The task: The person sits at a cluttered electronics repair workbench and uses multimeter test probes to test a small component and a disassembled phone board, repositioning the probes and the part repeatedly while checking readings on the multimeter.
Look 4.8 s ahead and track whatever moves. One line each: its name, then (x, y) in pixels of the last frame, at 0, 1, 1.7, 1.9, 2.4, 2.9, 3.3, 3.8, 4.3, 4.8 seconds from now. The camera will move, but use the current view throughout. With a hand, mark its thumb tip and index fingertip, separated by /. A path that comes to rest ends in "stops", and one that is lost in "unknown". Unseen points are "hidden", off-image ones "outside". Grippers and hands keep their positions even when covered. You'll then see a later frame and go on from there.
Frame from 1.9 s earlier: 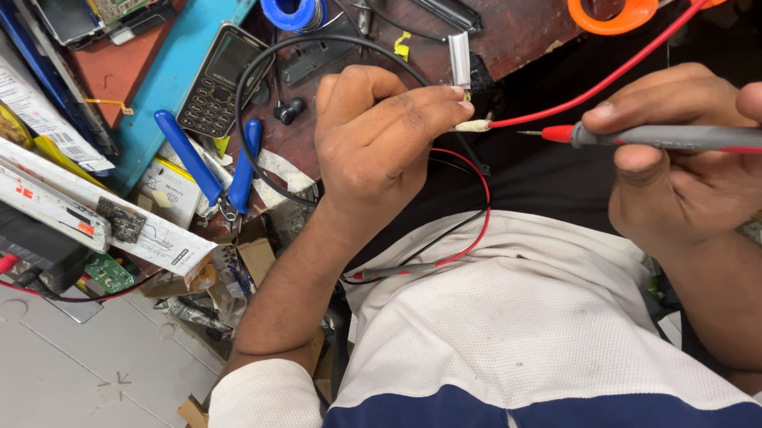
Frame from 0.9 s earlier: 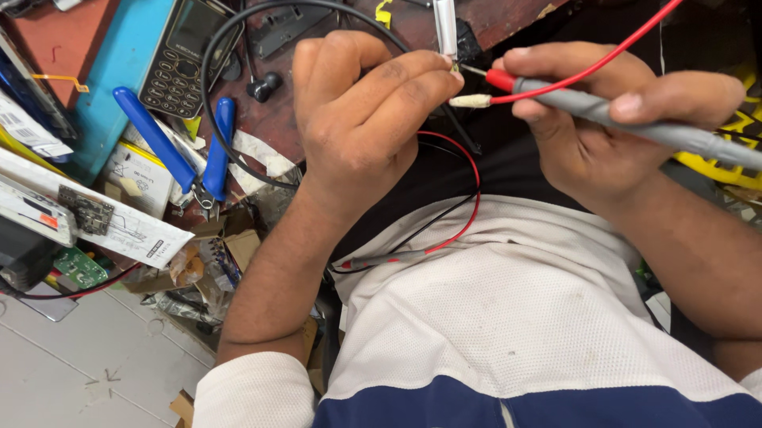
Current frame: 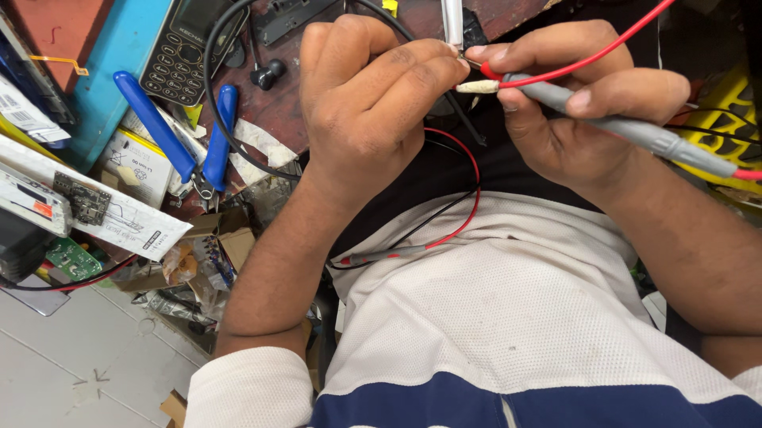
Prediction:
grey test probe with red tip: (613, 122) (577, 86) (575, 80) (574, 85) (563, 95) (567, 88) (564, 101) (543, 119) (538, 128) (601, 110)
small silver rectangular component: (452, 21) (447, 3) (447, 7) (445, 9) (446, 11) (444, 13) (442, 15) (442, 19) (439, 18) (445, 19)
left hand: (450, 65)/(459, 62) (427, 65)/(454, 51) (431, 66)/(450, 60) (429, 68)/(448, 58) (433, 64)/(453, 50) (427, 64)/(450, 58) (423, 73)/(446, 64) (407, 78)/(442, 68) (406, 72)/(440, 61) (420, 86)/(450, 62)
right hand: (501, 87)/(581, 80) (493, 64)/(541, 57) (493, 66)/(539, 59) (492, 68)/(538, 62) (488, 71)/(533, 65) (490, 67)/(535, 61) (486, 79)/(536, 72) (471, 87)/(518, 87) (464, 94)/(519, 90) (501, 75)/(562, 72)

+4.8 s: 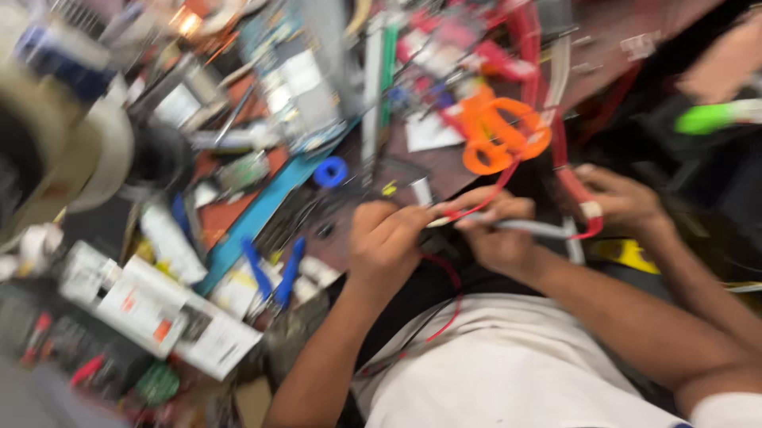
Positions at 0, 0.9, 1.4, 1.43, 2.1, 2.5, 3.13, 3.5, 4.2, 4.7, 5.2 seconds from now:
grey test probe with red tip: (520, 227) (511, 228) (505, 232) (506, 232) (502, 236) (481, 231) (486, 229) (494, 224) stops
left hand: (415, 227)/(429, 212) (411, 223)/(427, 214) (410, 225)/(425, 216) (409, 225)/(425, 216) (402, 221)/(425, 214) (404, 212)/(418, 211) (404, 215)/(421, 210) (409, 218)/(423, 211) stops
right hand: (461, 216)/(492, 211) (463, 225)/(489, 214) (453, 229)/(484, 217) (453, 229)/(484, 217) (445, 228)/(459, 230) (440, 230)/(469, 219) (444, 226)/(470, 220) (450, 220)/(476, 214) stops

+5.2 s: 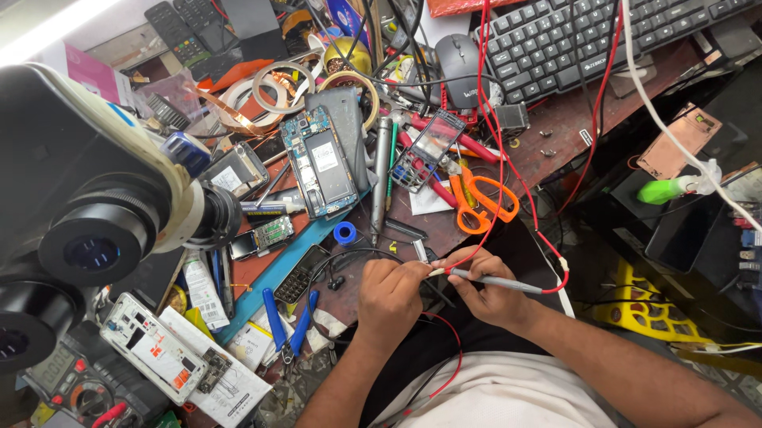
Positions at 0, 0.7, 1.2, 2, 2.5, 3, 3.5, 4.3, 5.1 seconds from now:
grey test probe with red tip: (494, 281) (494, 282) (493, 283) (492, 281) (492, 280) (485, 280) stops

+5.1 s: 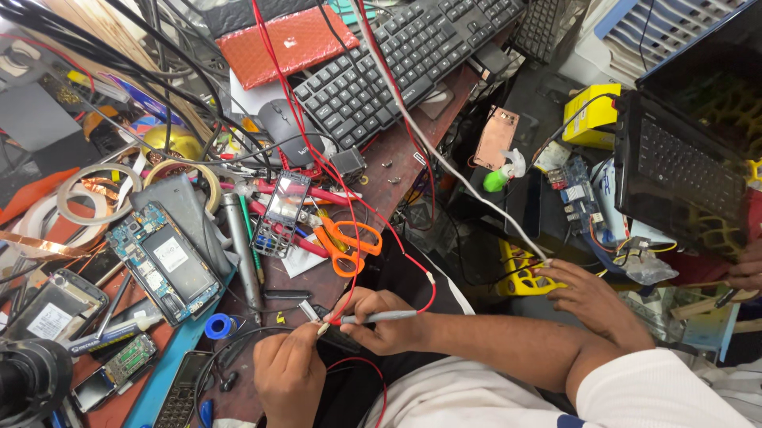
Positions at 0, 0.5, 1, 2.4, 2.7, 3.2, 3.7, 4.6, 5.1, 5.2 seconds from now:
grey test probe with red tip: (376, 316) (373, 320) (378, 321) (377, 323) (381, 317) (384, 315) (397, 313) stops

